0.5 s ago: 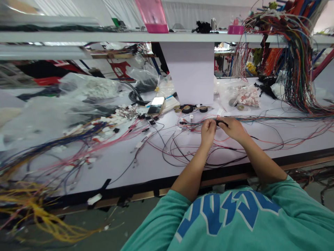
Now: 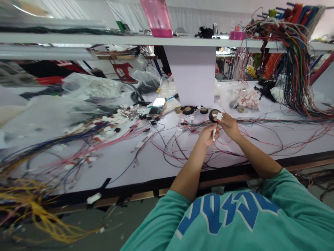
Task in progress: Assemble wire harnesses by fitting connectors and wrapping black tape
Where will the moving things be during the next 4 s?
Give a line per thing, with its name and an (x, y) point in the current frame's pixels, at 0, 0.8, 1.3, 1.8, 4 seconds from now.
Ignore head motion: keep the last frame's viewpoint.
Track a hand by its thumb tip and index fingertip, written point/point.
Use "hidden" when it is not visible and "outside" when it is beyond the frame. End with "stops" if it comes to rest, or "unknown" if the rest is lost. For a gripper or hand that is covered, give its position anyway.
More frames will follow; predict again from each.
black tape roll: (214, 116) (212, 122) (219, 127) (214, 126) (206, 143)
red wire bundle with white connector: (215, 130) (220, 126) (219, 121) (221, 121) (203, 130)
left hand: (219, 123)/(215, 127) (227, 126)/(224, 127) (223, 128)/(218, 125) (215, 117)/(218, 125) (206, 120)/(205, 125)
right hand: (216, 121)/(212, 123) (214, 117)/(216, 119) (218, 117)/(221, 118) (223, 118)/(222, 119) (207, 145)/(208, 148)

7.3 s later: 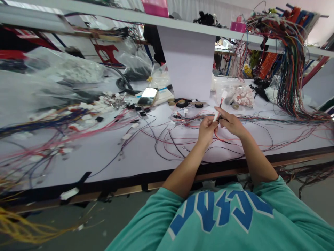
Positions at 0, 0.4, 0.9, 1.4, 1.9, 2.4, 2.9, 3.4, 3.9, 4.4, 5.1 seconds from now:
black tape roll: (223, 119) (223, 118) (225, 118) (225, 120) (226, 121) (212, 116) (210, 117) (230, 127) (227, 123) (222, 123) (208, 131)
red wire bundle with white connector: (216, 118) (216, 120) (217, 121) (218, 120) (221, 120) (220, 119) (220, 119) (219, 119) (220, 120) (215, 121) (200, 119)
left hand: (218, 121)/(214, 120) (219, 123)/(217, 120) (219, 123)/(218, 122) (220, 122)/(214, 121) (223, 124)/(216, 124) (224, 123)/(218, 125) (219, 123)/(213, 118) (221, 123)/(216, 119) (221, 122)/(216, 121) (219, 122)/(215, 124) (204, 116)/(204, 121)
right hand: (220, 121)/(212, 110) (220, 118)/(214, 105) (217, 119)/(215, 106) (222, 120)/(220, 111) (219, 120)/(215, 119) (216, 119)/(212, 117) (211, 121)/(208, 115) (227, 131)/(227, 125) (223, 123)/(220, 124) (218, 123)/(214, 115) (205, 136)/(205, 139)

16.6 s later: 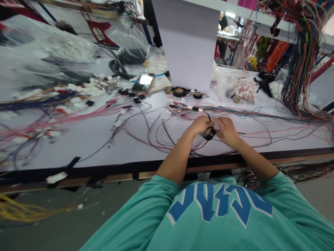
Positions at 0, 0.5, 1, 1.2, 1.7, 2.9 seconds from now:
black tape roll: (209, 133) (223, 129) (216, 131) (214, 131) (208, 133) (217, 131)
red wire bundle with white connector: (205, 112) (204, 113) (212, 132) (207, 127) (205, 117) (205, 111)
left hand: (213, 124)/(207, 128) (214, 124)/(214, 129) (213, 124)/(215, 126) (215, 124)/(216, 125) (214, 124)/(212, 127) (212, 122)/(213, 127)
right hand: (215, 130)/(210, 124) (217, 135)/(218, 127) (216, 125)/(212, 125) (214, 127)/(212, 126) (216, 131)/(214, 129) (216, 139)/(212, 134)

